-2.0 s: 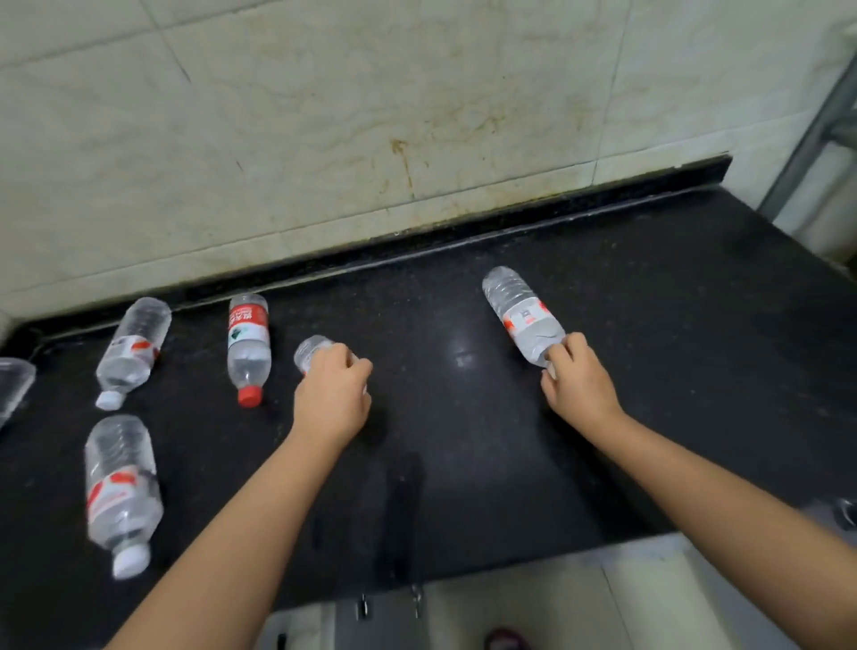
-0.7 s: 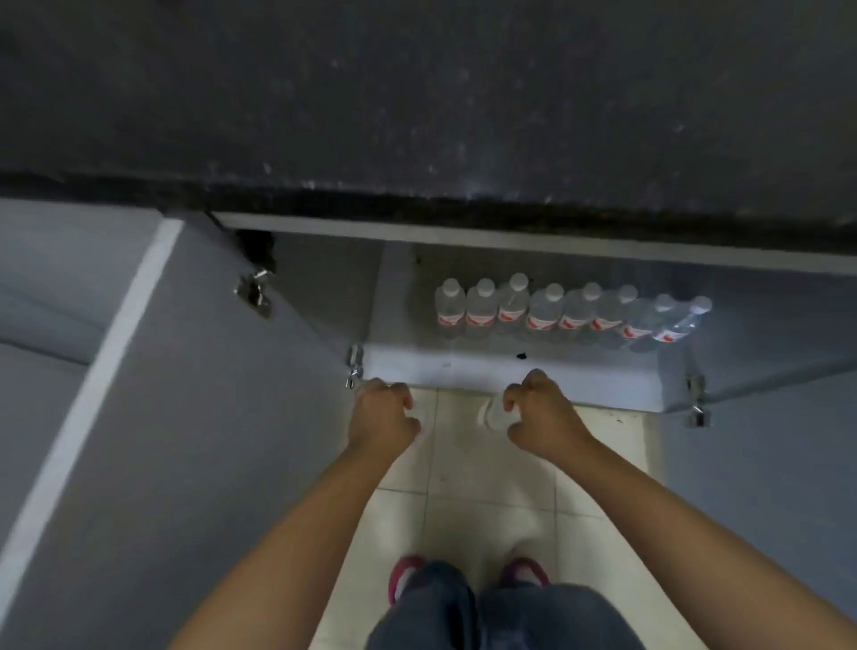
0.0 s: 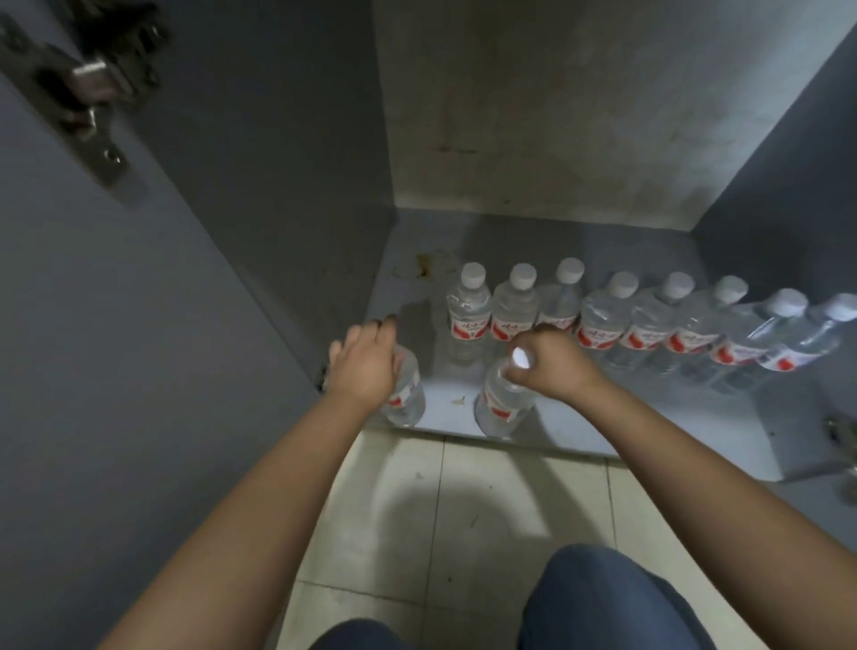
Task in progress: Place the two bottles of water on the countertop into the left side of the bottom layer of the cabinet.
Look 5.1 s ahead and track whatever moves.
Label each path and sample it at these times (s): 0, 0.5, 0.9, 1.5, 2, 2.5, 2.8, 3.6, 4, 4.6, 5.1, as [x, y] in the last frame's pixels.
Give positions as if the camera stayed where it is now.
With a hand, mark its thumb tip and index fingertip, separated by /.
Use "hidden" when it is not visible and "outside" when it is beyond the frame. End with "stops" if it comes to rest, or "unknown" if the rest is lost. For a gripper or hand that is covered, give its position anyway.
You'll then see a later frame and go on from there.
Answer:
white-capped water bottle: [402, 391] [395, 388] [395, 388] [382, 387] [392, 378] [390, 319] [389, 318] [383, 310] stops
white-capped water bottle: [505, 398] [514, 393] [507, 392] [421, 333] [426, 331] [426, 322] [418, 320] [425, 312] stops
left hand: [396, 352]/[386, 311] [394, 339]/[373, 318] [389, 355]/[372, 322] [365, 356]/[347, 338] [382, 344]/[367, 329] [384, 285]/[379, 273] [386, 283]/[372, 244] unknown
right hand: [503, 365]/[510, 352] [528, 375]/[499, 340] [506, 360]/[494, 334] [416, 300]/[412, 288] [420, 293]/[416, 286] [420, 276]/[406, 258] [418, 283]/[407, 239] unknown

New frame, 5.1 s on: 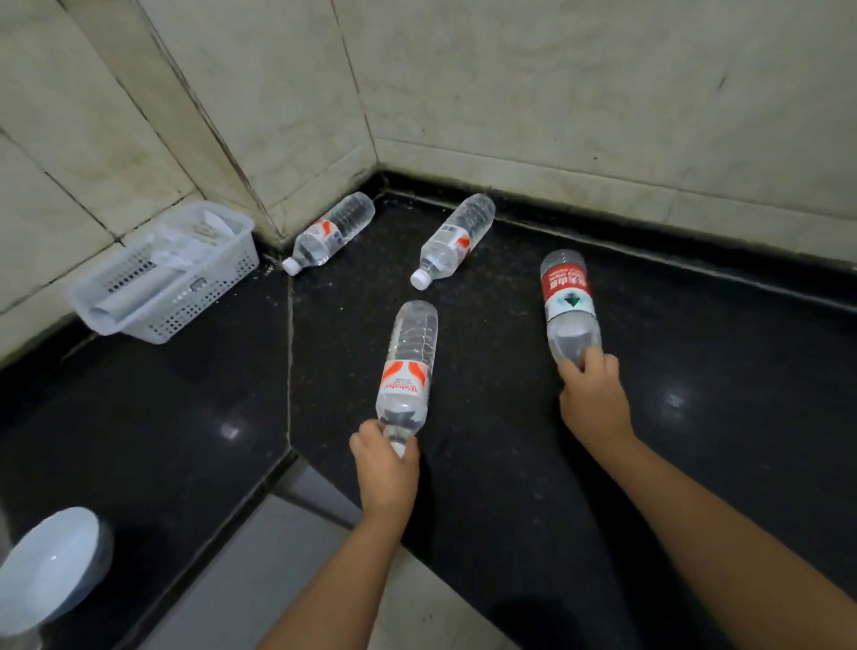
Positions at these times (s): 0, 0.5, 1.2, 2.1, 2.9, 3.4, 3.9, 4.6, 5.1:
white-capped water bottle: [407, 371] outside outside outside outside outside outside outside outside
red-capped water bottle: [569, 308] outside hidden outside outside outside outside outside outside
left hand: [408, 437]/[384, 431] outside outside outside outside outside outside outside outside
right hand: [580, 397]/[574, 380] outside outside outside outside outside outside outside outside

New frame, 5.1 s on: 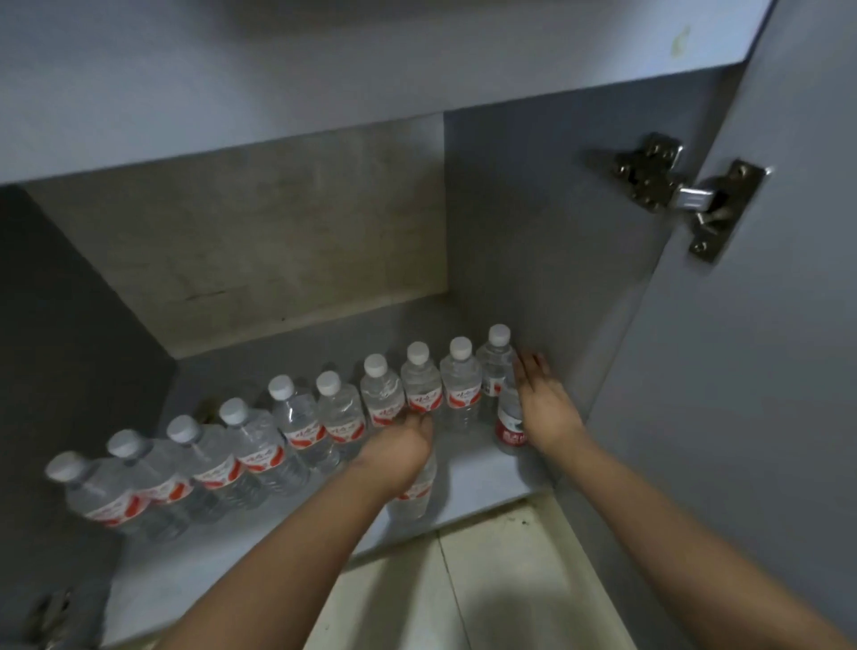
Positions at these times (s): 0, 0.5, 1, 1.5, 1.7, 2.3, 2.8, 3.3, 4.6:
white-capped water bottle: [415, 485] [488, 421] [487, 417] [474, 398] stops
red-capped water bottle: [510, 418] [517, 414] [514, 415] [513, 397] stops
left hand: [408, 442]/[419, 411] [485, 381]/[483, 367] [480, 381]/[495, 349] [230, 648]/[242, 558] unknown
right hand: [522, 392]/[517, 346] [519, 407]/[513, 349] [507, 403]/[506, 352] [359, 513]/[362, 443] outside/[83, 528] unknown

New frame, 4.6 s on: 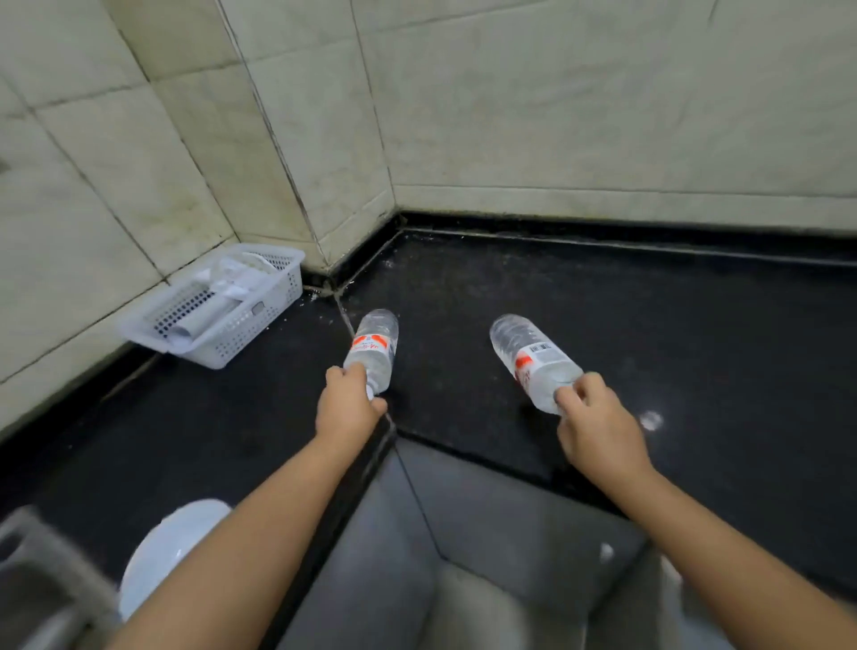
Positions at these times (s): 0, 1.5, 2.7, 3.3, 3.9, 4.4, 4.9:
white-capped water bottle: [371, 351] outside outside outside outside outside outside
white-capped water bottle: [536, 362] outside outside outside outside outside outside
left hand: [374, 399]/[359, 380] outside outside outside outside outside outside
right hand: [584, 454]/[571, 432] outside outside outside outside outside outside

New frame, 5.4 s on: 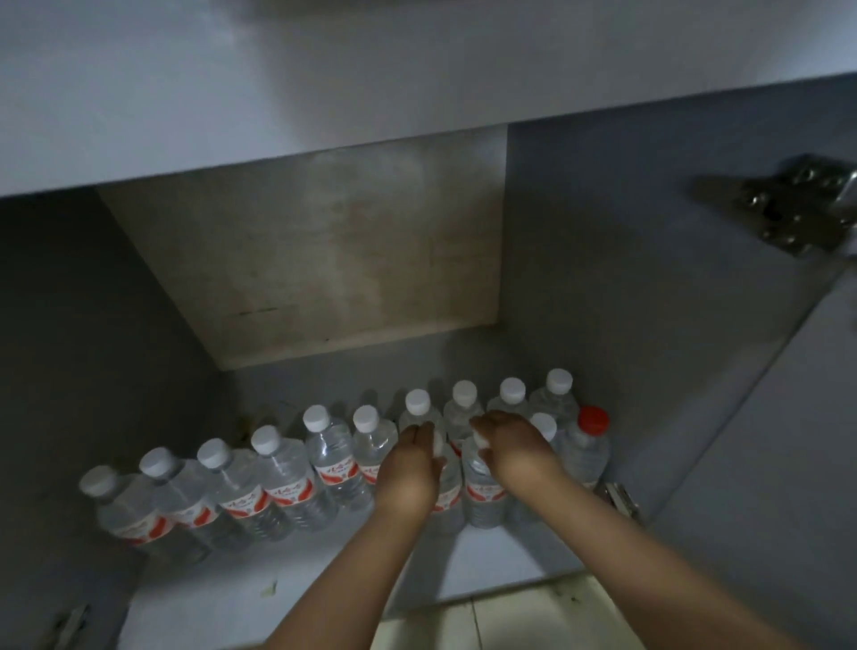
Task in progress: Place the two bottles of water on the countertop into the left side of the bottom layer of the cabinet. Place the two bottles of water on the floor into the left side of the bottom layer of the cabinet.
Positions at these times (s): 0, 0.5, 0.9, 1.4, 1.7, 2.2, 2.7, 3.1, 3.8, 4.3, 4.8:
white-capped water bottle: [447, 489] [435, 469] stops
white-capped water bottle: [485, 482] [484, 463] stops
left hand: [440, 452]/[428, 416] [382, 612]/[389, 509] unknown
right hand: [480, 445]/[465, 413] [490, 553]/[501, 467] unknown

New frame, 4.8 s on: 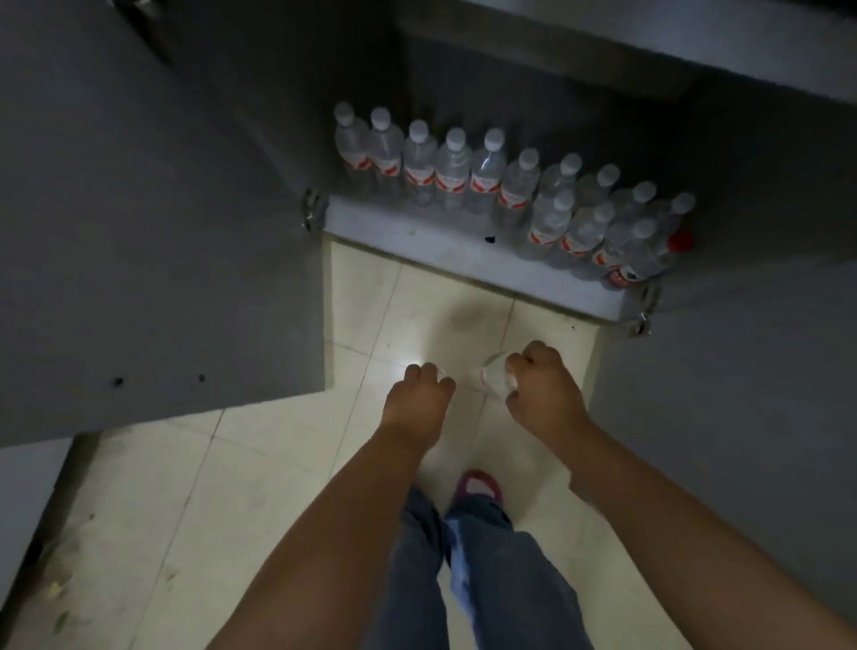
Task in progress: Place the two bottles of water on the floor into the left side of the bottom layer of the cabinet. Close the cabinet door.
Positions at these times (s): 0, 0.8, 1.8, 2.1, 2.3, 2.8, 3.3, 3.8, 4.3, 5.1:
white-capped water bottle: [437, 377] [470, 240] [465, 244] [469, 246] [472, 242] [481, 222] [482, 224] [492, 220] stops
white-capped water bottle: [498, 377] [495, 258] [492, 240] [501, 231] [504, 232] [506, 232] [507, 235] [520, 224] stops
gray cabinet door: [743, 429] [743, 429] [743, 429] [743, 429] [743, 429] [743, 429] [743, 429] [743, 429] [743, 429] [744, 306]
left hand: [419, 408]/[438, 379] [470, 216]/[483, 173] [470, 215]/[488, 177] [482, 222]/[492, 177] [482, 213]/[485, 188] [492, 202]/[502, 178] [476, 196]/[484, 173] [452, 281]/[453, 252] [582, 392]/[580, 317] [445, 427]/[440, 315]
right hand: [518, 389]/[509, 362] [521, 227]/[519, 202] [510, 205]/[518, 186] [519, 196]/[522, 178] [515, 199]/[519, 171] [517, 199]/[525, 162] [517, 203]/[524, 165] [507, 289]/[523, 260] [791, 478]/[844, 402] [608, 544]/[664, 403]

